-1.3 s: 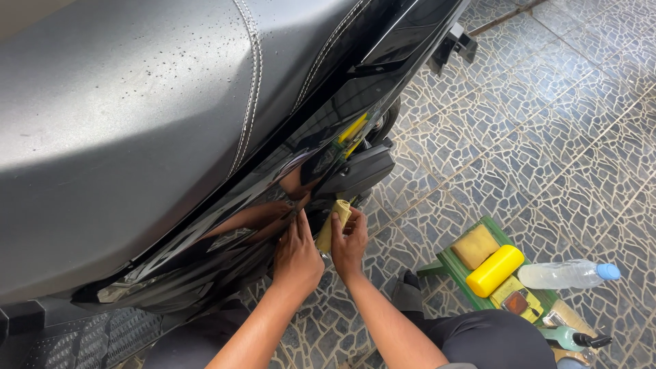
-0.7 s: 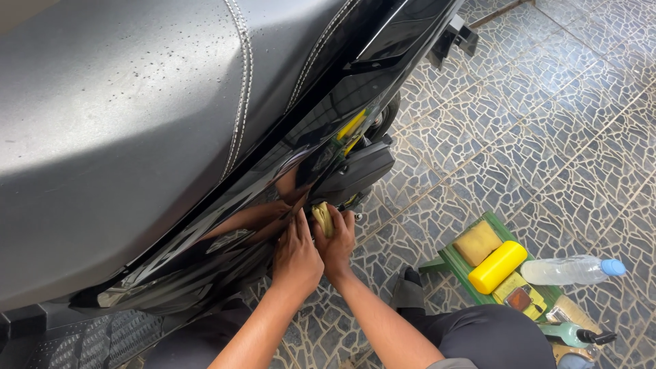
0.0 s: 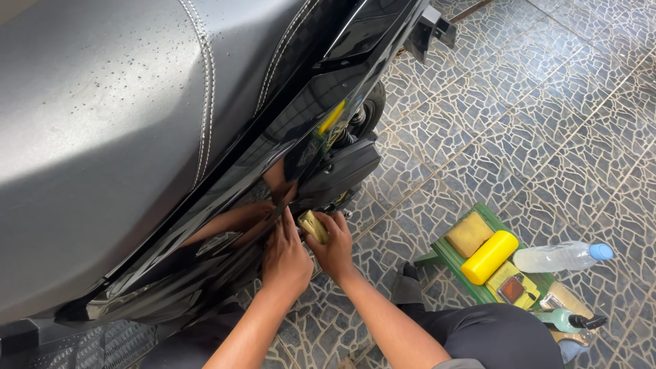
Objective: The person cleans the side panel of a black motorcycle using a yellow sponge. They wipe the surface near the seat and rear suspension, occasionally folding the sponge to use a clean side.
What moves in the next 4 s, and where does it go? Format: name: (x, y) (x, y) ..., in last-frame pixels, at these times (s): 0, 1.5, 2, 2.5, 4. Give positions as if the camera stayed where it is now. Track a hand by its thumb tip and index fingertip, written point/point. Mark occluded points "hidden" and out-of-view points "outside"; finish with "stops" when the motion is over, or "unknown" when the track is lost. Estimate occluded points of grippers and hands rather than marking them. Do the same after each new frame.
folded yellow sponge cloth: (314, 227) (305, 230) (309, 219) (305, 230) (320, 213)
right hand: (303, 231)/(312, 214) (292, 233)/(299, 213) (301, 224)/(312, 204) (295, 233)/(301, 214) (315, 216)/(324, 198)

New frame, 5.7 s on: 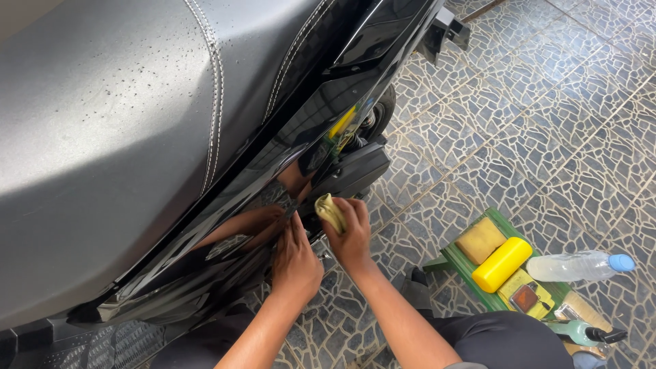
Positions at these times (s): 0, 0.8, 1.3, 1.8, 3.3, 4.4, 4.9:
folded yellow sponge cloth: (329, 212) (334, 209) (309, 231) (322, 214) (321, 256) (314, 224) (322, 224)
left hand: (305, 251)/(293, 212) (304, 252)/(291, 213) (299, 252)/(289, 212) (303, 252)/(292, 211) (336, 236)/(332, 235) (307, 253)/(291, 220) (306, 250)/(291, 218)
right hand: (324, 217)/(333, 199) (327, 208)/(340, 195) (303, 234)/(302, 220) (315, 219)/(323, 204) (336, 247)/(321, 228) (317, 218)/(321, 222) (328, 218)/(327, 223)

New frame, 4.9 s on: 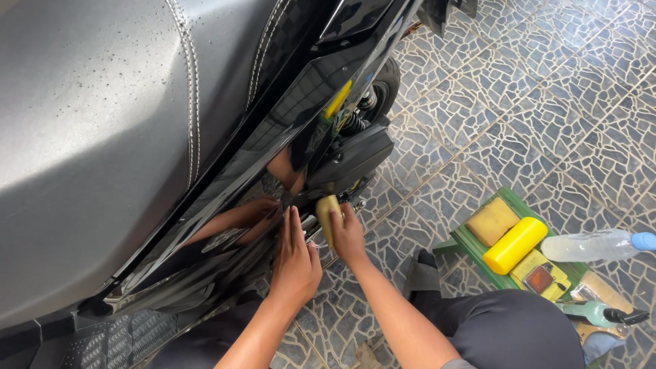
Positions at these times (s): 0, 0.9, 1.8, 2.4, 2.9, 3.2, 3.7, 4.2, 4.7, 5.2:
folded yellow sponge cloth: (327, 214) (305, 230) (310, 230) (306, 224) (316, 216) (312, 221) (313, 217) (317, 213) (307, 212) (298, 217)
left hand: (310, 242)/(293, 210) (308, 242)/(294, 210) (309, 240)/(294, 209) (304, 241)/(290, 210) (304, 239)/(293, 208) (303, 241)/(292, 208) (305, 242)/(294, 209) (304, 242)/(290, 207) (307, 247)/(284, 210) (310, 262)/(284, 232)
right hand: (332, 209)/(332, 213) (296, 230)/(296, 224) (304, 231)/(304, 221) (300, 225)/(301, 217) (310, 213)/(315, 206) (307, 220)/(309, 213) (307, 221)/(312, 211) (311, 212)/(318, 204) (304, 214)/(306, 205) (291, 217)/(289, 212)

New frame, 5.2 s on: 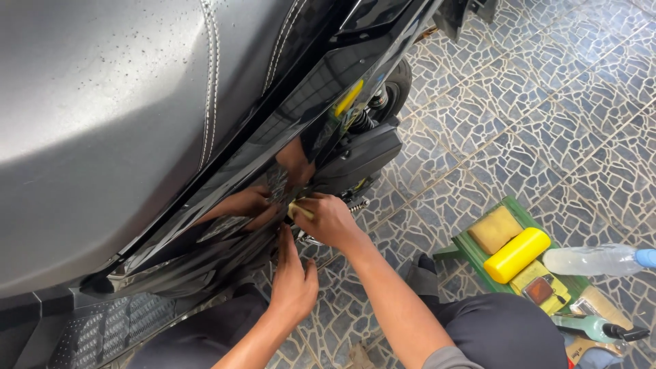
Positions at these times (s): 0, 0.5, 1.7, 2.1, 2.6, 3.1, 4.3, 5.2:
folded yellow sponge cloth: (300, 211) (315, 208) (300, 215) (298, 215) (293, 219) (310, 210) (309, 221) (313, 225)
left hand: (311, 257)/(286, 226) (311, 260)/(289, 228) (310, 265)/(293, 232) (310, 264)/(292, 232) (315, 264)/(291, 232) (324, 258)/(295, 230) stops
right hand: (294, 211)/(292, 206) (314, 200)/(314, 196) (305, 214)/(300, 212) (301, 208)/(316, 224) (294, 203)/(315, 225) (318, 206)/(313, 200) (310, 213)/(310, 224) (317, 217)/(320, 227)

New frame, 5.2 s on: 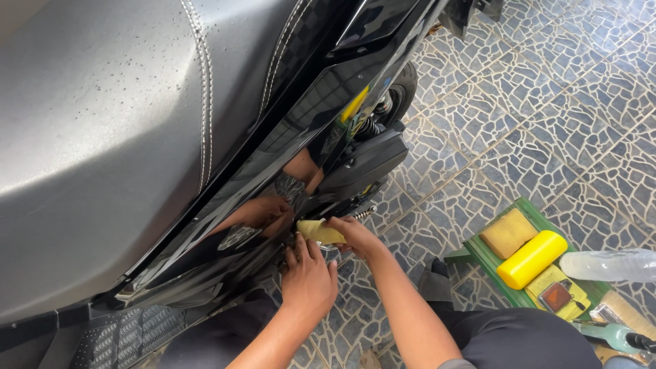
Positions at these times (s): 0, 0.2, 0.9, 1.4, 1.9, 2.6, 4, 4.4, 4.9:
left hand: (334, 263)/(305, 237) (334, 264)/(304, 237) (332, 260)/(310, 241) (336, 252)/(314, 223) (336, 253)/(315, 226) (328, 253)/(303, 231) (331, 252)/(309, 231) stops

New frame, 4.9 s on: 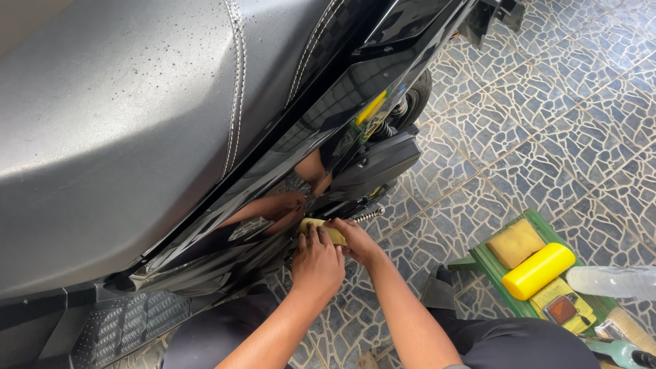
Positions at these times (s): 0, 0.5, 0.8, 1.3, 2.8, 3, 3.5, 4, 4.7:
folded yellow sponge cloth: (324, 231) (321, 232) (325, 229) (324, 230) (361, 234) (363, 234) stops
left hand: (338, 251)/(318, 229) (336, 250)/(316, 229) (336, 250)/(317, 227) (338, 249)/(317, 226) (350, 250)/(333, 225) (350, 249)/(334, 222) (350, 254)/(340, 231) (342, 260)/(344, 240) (334, 266)/(340, 233)
right hand: (325, 223)/(330, 236) (321, 225)/(325, 237) (321, 221)/(324, 233) (322, 220)/(334, 234) (368, 234)/(357, 221) (369, 236)/(358, 222) (374, 232)/(364, 220) stops

